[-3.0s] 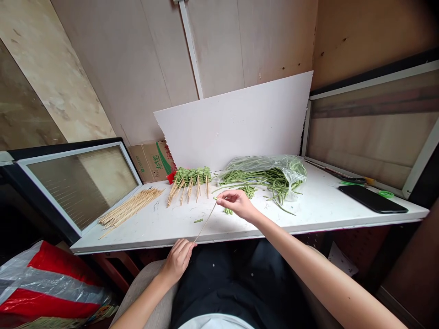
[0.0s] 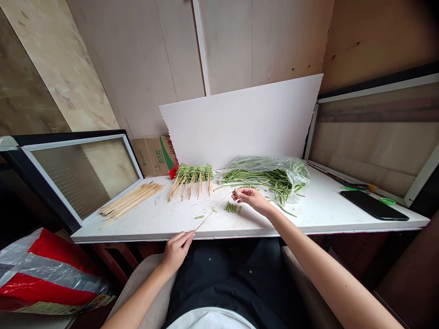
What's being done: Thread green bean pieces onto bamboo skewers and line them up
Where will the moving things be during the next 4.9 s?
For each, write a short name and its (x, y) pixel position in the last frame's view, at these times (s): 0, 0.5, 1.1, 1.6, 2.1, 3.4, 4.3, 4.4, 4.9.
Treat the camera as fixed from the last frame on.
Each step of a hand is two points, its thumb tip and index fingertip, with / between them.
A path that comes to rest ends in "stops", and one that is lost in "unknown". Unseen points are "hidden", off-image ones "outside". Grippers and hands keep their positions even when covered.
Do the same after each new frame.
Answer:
green bean piece: (235, 193) (231, 194) (231, 195) (231, 195) (231, 194) (224, 197) (212, 211) (210, 208) (216, 212)
right hand: (237, 192)/(235, 197) (235, 194)/(234, 200) (233, 196)/(232, 198) (233, 196)/(232, 198) (234, 197)/(232, 198) (225, 198)/(225, 200) (218, 204)/(217, 206) (225, 196)/(222, 199) (212, 219)/(214, 219)

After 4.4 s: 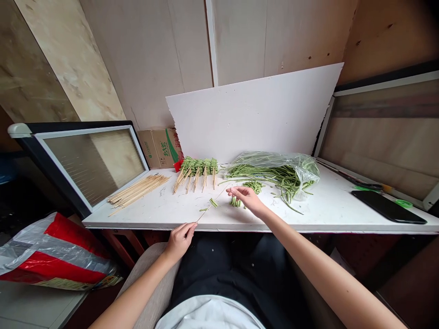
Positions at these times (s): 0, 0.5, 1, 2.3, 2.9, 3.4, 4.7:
bamboo skewer: (207, 210) (212, 214) (216, 217) (208, 207) (210, 211) (211, 211) (210, 207)
green bean piece: (213, 204) (219, 207) (224, 209) (213, 201) (217, 205) stops
green bean piece: (215, 202) (221, 206) (225, 208) (215, 200) stops
left hand: (194, 227)/(198, 225) (197, 230)/(202, 228) (201, 232)/(204, 233) (192, 226)/(196, 223) stops
right hand: (231, 191)/(227, 193) (217, 213)/(219, 213) (225, 215)/(224, 210) (247, 204)/(244, 206) (240, 190)/(236, 194) (239, 190)/(236, 196) (233, 190)/(231, 192)

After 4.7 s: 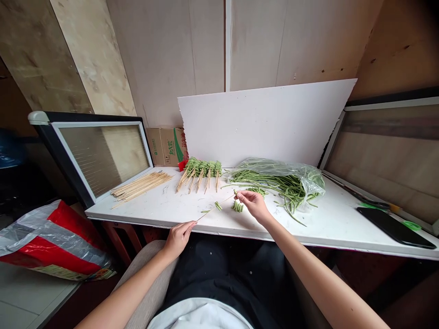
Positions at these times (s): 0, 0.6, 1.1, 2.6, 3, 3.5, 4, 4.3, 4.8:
bamboo skewer: (213, 209) (212, 210) (213, 212) (203, 203) (209, 209) (213, 212) stops
green bean piece: (217, 207) (217, 207) (218, 208) (208, 197) (216, 206) (220, 209) stops
green bean piece: (219, 206) (218, 206) (219, 207) (210, 196) (217, 205) (222, 208) stops
green bean piece: (235, 193) (234, 194) (227, 200) (211, 195) (219, 204) (223, 207) stops
green bean piece: (205, 211) (205, 211) (205, 211) (204, 210) (233, 200) (242, 197) stops
right hand: (238, 195)/(235, 196) (235, 196)/(234, 198) (229, 201)/(229, 205) (206, 213)/(205, 210) (233, 200)/(231, 201) (245, 198)/(244, 204) (244, 198)/(241, 203) stops

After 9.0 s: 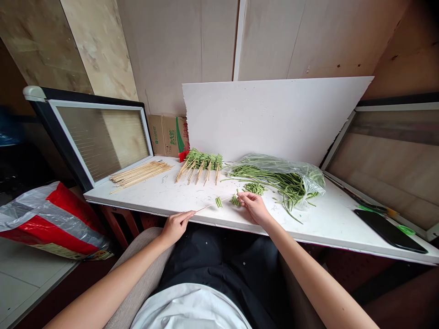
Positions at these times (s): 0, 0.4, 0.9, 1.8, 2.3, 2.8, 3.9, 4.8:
green bean piece: (237, 193) (238, 193) (238, 194) (238, 195) (237, 197) (235, 197) (224, 201) (225, 206)
left hand: (188, 217)/(196, 212) (188, 217)/(196, 212) (187, 218)/(195, 212) (184, 218)/(195, 213) (187, 221)/(195, 222) (188, 222)/(196, 223) (192, 218)/(198, 220) (189, 215)/(195, 215)
right hand: (240, 194)/(239, 199) (239, 195)/(239, 199) (240, 196)/(241, 202) (239, 196)/(238, 198) (238, 199)/(238, 201) (237, 199)/(238, 202) (227, 204)/(225, 204) (244, 201)/(238, 200)

